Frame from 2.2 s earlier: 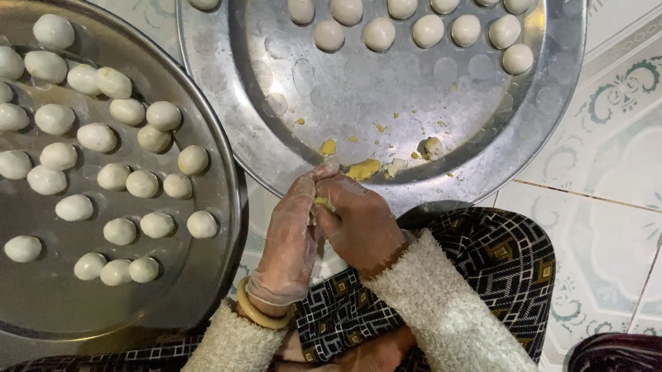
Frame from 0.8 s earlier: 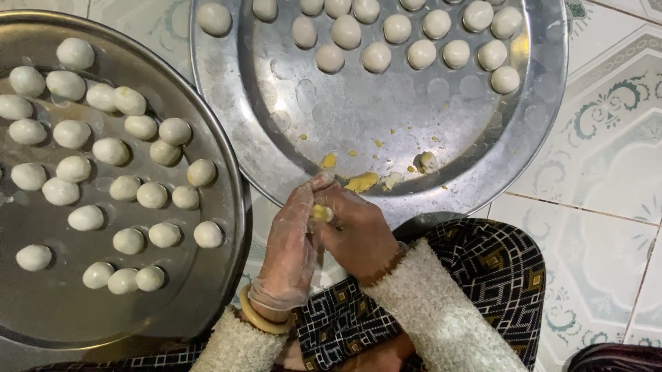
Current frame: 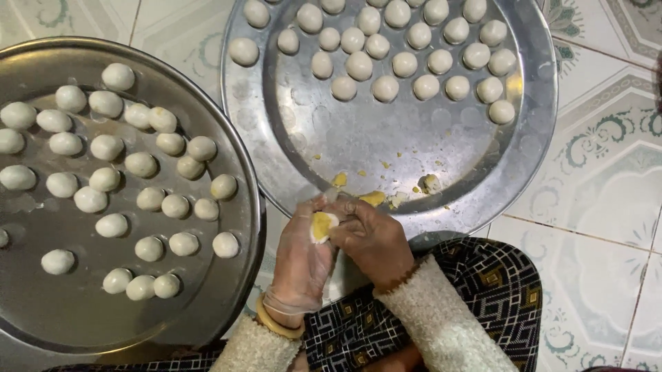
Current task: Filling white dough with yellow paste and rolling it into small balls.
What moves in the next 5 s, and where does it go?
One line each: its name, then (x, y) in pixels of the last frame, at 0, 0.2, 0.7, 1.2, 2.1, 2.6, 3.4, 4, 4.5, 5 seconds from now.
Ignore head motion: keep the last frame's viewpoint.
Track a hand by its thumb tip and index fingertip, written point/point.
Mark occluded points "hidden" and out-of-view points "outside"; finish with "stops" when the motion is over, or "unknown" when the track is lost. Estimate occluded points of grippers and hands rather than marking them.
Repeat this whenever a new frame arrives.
left hand: (305, 205)/(325, 197) (313, 210)/(331, 197) (339, 232)/(324, 201) (297, 212)/(327, 196) (305, 221)/(334, 199) (329, 226)/(348, 203) (328, 222)/(331, 193) (323, 220)/(330, 196) (316, 217)/(328, 194) (316, 216)/(326, 195)
right hand: (335, 239)/(330, 209) (336, 234)/(331, 226) (329, 243)/(323, 215) (323, 263)/(333, 229) (330, 252)/(329, 240) (331, 247)/(334, 235) (334, 250)/(333, 225) (331, 250)/(331, 228) (331, 240)/(333, 223) (334, 241)/(331, 226)

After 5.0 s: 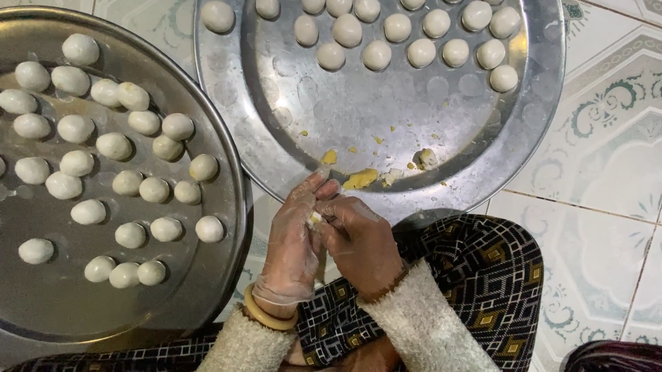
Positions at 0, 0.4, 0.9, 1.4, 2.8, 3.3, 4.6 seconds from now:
right hand: (326, 221)/(323, 206) (324, 222)/(319, 205) (323, 226)/(321, 208) (314, 229)/(314, 203) stops

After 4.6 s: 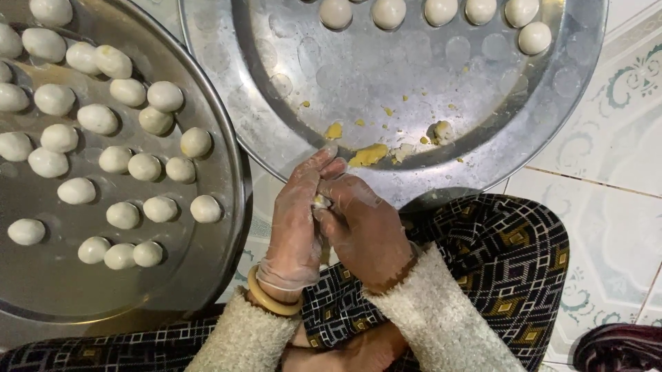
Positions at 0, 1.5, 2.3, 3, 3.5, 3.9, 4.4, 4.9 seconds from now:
left hand: (308, 166)/(329, 145) (309, 170)/(330, 147) (311, 170)/(333, 149) (312, 168)/(334, 145) (301, 167)/(325, 148) (294, 162)/(322, 147) (298, 162)/(321, 150) (310, 168)/(324, 147)
right hand: (319, 208)/(322, 180) (316, 208)/(316, 177) (317, 210)/(317, 180) (328, 196)/(322, 185) (319, 204)/(320, 189) stops

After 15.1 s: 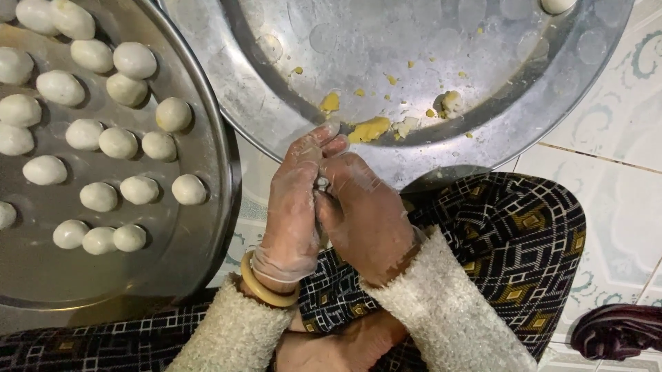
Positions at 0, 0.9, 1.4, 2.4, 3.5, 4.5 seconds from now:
left hand: (307, 146)/(333, 132) (309, 143)/(345, 150) (311, 144)/(345, 144) (309, 148)/(332, 126) (306, 151)/(332, 131) (330, 175)/(338, 132)

